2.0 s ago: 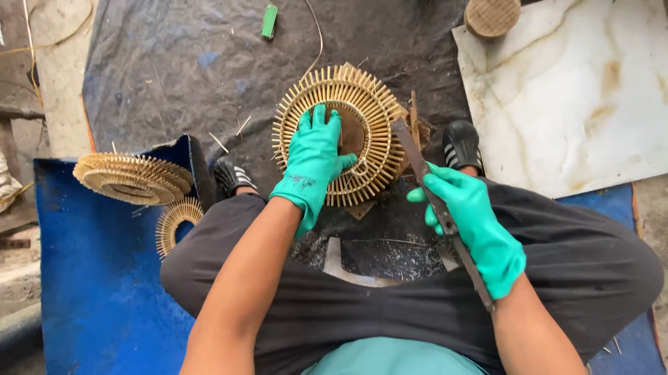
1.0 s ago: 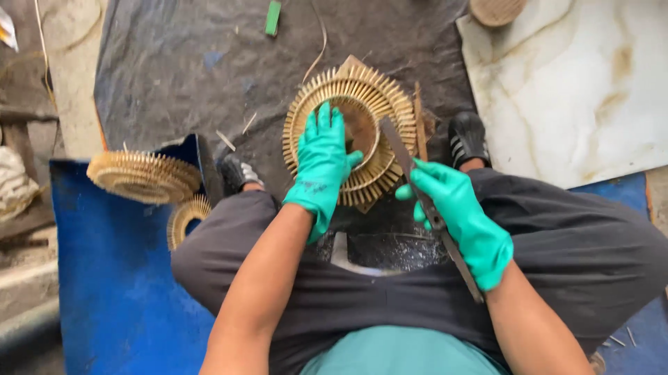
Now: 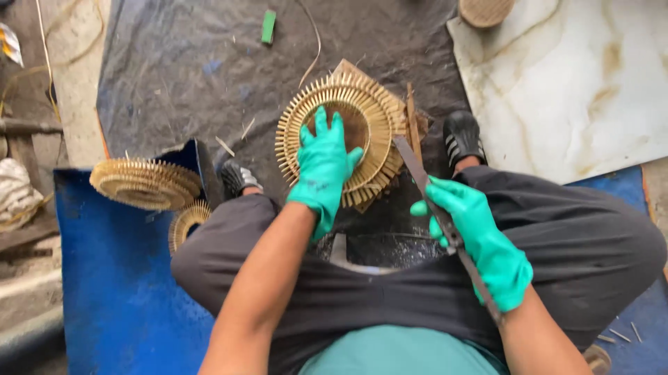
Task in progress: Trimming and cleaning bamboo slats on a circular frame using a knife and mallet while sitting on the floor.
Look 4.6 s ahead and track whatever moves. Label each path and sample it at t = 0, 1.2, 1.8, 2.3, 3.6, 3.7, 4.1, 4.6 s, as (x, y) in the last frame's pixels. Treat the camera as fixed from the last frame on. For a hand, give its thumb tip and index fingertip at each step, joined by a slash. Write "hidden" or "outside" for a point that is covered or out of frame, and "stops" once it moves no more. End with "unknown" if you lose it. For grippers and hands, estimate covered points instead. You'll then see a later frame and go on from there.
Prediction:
long dark metal knife: (446, 226) (440, 217) (433, 226) (442, 227) (430, 222) (440, 232) (440, 220) (413, 214)
left hand: (359, 155)/(335, 113) (344, 166)/(352, 121) (358, 161)/(322, 116) (356, 161)/(324, 114) (352, 153)/(329, 111) (351, 156)/(329, 112) (346, 160)/(338, 113) (352, 156)/(323, 116)
right hand: (431, 189)/(421, 185) (432, 181)/(424, 171) (429, 185)/(421, 180) (428, 189)/(418, 183) (428, 185)/(419, 177) (423, 192)/(412, 189) (428, 189)/(417, 182) (409, 174)/(403, 171)

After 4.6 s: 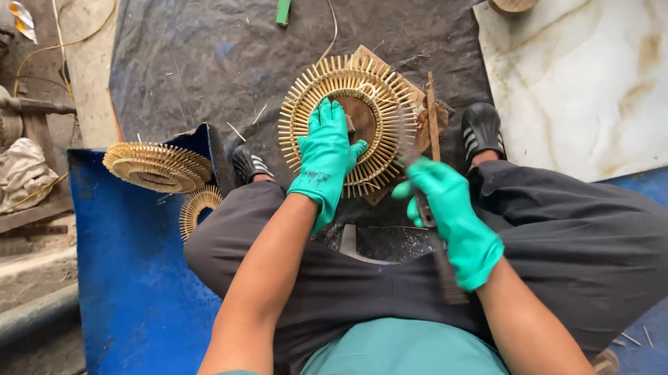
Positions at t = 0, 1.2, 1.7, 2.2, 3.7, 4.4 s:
long dark metal knife: (425, 208) (445, 214) (446, 206) (426, 193) (451, 215) (446, 224)
left hand: (363, 147)/(334, 105) (364, 144)/(342, 98) (357, 146)/(351, 96) stops
right hand: (422, 167)/(416, 164) (438, 177)/(428, 167) (438, 175)/(430, 169) (422, 157)/(417, 159) (445, 183)/(435, 178) (435, 185)/(427, 180)

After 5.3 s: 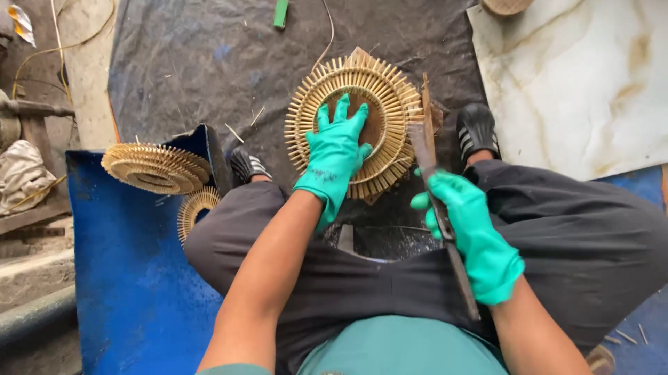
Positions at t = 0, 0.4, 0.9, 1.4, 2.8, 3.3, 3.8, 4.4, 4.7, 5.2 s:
spoked bamboo ring frame: (353, 127) (357, 131) (357, 127) (355, 135) (352, 133) (359, 130) (346, 119) (348, 117) (348, 110) (334, 109)
long dark metal knife: (444, 220) (446, 220) (443, 215) (444, 222) (435, 217) (435, 121) hidden hidden hidden (390, 162)
brown wooden disc with square peg: (353, 122) (356, 124) (357, 120) (354, 130) (348, 130) (355, 131) (345, 121) (347, 119) (345, 114) (331, 112)
left hand: (369, 152)/(364, 106) (365, 158)/(371, 112) (366, 152)/(349, 103) (352, 165)/(359, 116) (359, 145)/(333, 112) (306, 136)/(307, 127) (314, 133)/(298, 114) (325, 130)/(307, 113) (298, 131)/(301, 125) (305, 104)/(293, 82)
right hand: (445, 178)/(435, 168) (439, 184)/(430, 178) (445, 178)/(436, 172) (435, 185)/(428, 179) (425, 176)/(418, 174) (431, 104)/(430, 100) (359, 71)/(376, 77) (330, 89)/(353, 80) (363, 3)/(371, 15) (379, 58)/(404, 90)

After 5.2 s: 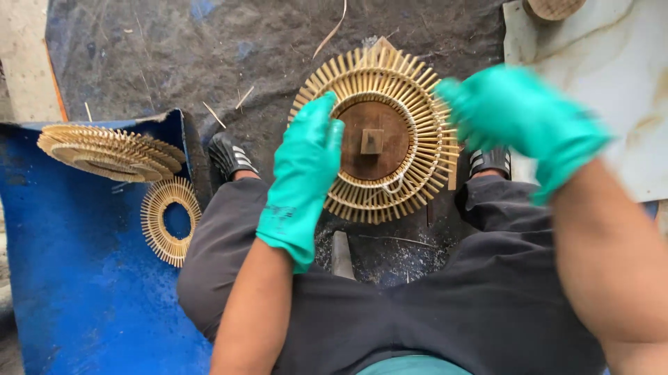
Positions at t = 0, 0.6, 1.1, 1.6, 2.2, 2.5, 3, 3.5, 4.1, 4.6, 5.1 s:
spoked bamboo ring frame: (374, 135) (381, 139) (378, 138) (379, 136) (379, 137) (374, 140) (368, 133) (365, 137) (368, 146) (361, 147) (344, 163)
brown wooden disc with square peg: (372, 140) (384, 146) (378, 142) (379, 140) (363, 139) (363, 139) (363, 139) (363, 139) (367, 146) (356, 146) (371, 177)
left hand: (338, 124)/(326, 95) (354, 136)/(344, 103) (333, 134)/(324, 109) (349, 143)/(337, 103) (371, 202)/(385, 175) (278, 179)/(304, 153) (286, 154)/(285, 142) (301, 156)/(266, 131) (368, 184)/(387, 117) (366, 152)/(357, 123) (255, 166)/(299, 135)
right hand: (443, 85)/(460, 124) (377, 99)/(417, 108) (413, 98)/(449, 133) (396, 99)/(416, 117) (544, 105)/(527, 108) (545, 123)/(547, 93) (438, 127)/(438, 133) (427, 124)/(428, 128) (429, 155)/(444, 171) (522, 119)/(520, 111) (470, 130)/(444, 137)

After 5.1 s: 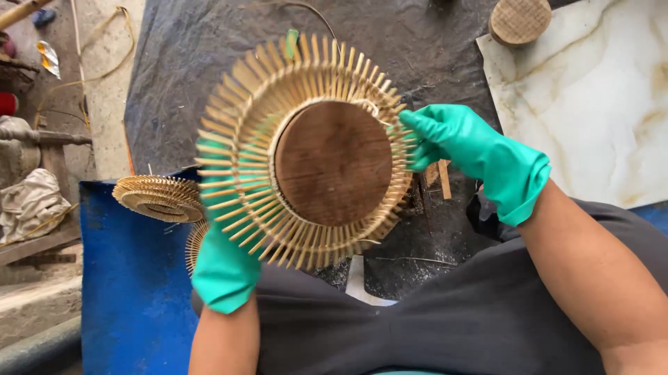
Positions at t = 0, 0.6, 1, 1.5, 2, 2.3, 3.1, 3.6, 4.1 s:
spoked bamboo ring frame: (308, 152) (357, 155) (345, 156) (351, 151) (351, 152) (348, 153) (345, 152) (349, 160) (348, 153)
long dark metal knife: (424, 193) (424, 193) (426, 178) (427, 163) (535, 156) (477, 137) (444, 151) (461, 122) (451, 127)
brown wooden disc with square peg: (333, 162) (355, 159) (345, 155) (350, 150) (351, 151) (347, 151) (344, 146) (346, 161) (346, 154)
flat bamboo stick: (444, 175) (444, 175) (444, 175) (444, 175) (444, 175) (444, 175) (408, 157) (424, 141) (415, 145)
left hand: (225, 145)/(267, 131) (307, 152)/(297, 150) (363, 166)/(332, 131) (367, 176)/(348, 132) (362, 183)/(360, 139) (363, 174)/(351, 132) (372, 150)/(364, 146) (360, 174)/(334, 129) (363, 174)/(342, 125)
right hand: (409, 115)/(400, 129) (420, 124)/(421, 128) (418, 215)/(444, 219) (423, 193)/(424, 199) (521, 157)/(529, 124) (457, 138)/(458, 139) (436, 163)/(442, 152) (452, 135)/(459, 136) (438, 144)/(448, 146)

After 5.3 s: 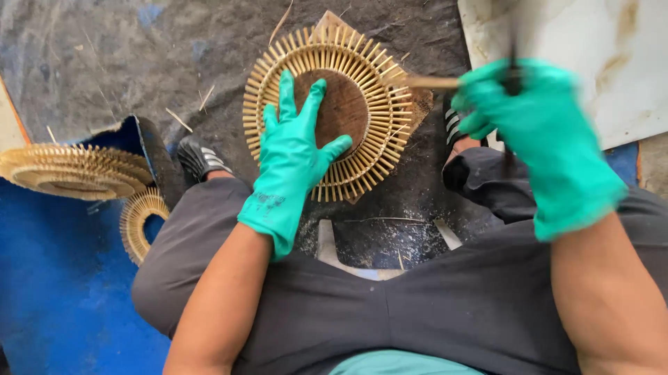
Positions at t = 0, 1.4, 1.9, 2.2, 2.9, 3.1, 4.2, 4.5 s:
spoked bamboo ring frame: (328, 115) (333, 119) (333, 122) (331, 120) (335, 126) (333, 118) (335, 121) (334, 123)
long dark metal knife: (512, 78) (481, 99) (523, 116) (517, 168) (551, 153) (539, 116) (535, 126) (495, 100)
brown wooden disc with square peg: (325, 115) (330, 119) (330, 122) (329, 119) (333, 126) (330, 118) (333, 122) (332, 124)
flat bamboo stick: (428, 82) (413, 117) (418, 128) (389, 177) (395, 163) (420, 116) (417, 134) (424, 113)
left hand: (345, 148)/(320, 86) (353, 147)/(328, 85) (349, 156)/(336, 91) (348, 151)/(334, 92) (339, 157)/(352, 106) (336, 157)/(350, 107) (352, 158)/(344, 101) (353, 158)/(336, 98)
right hand: (473, 85)/(466, 86) (448, 114)/(468, 114) (458, 126)/(466, 118) (433, 155)/(431, 139) (446, 144)/(442, 129) (471, 117)/(467, 111) (465, 116)/(457, 110) (461, 108)/(470, 110)

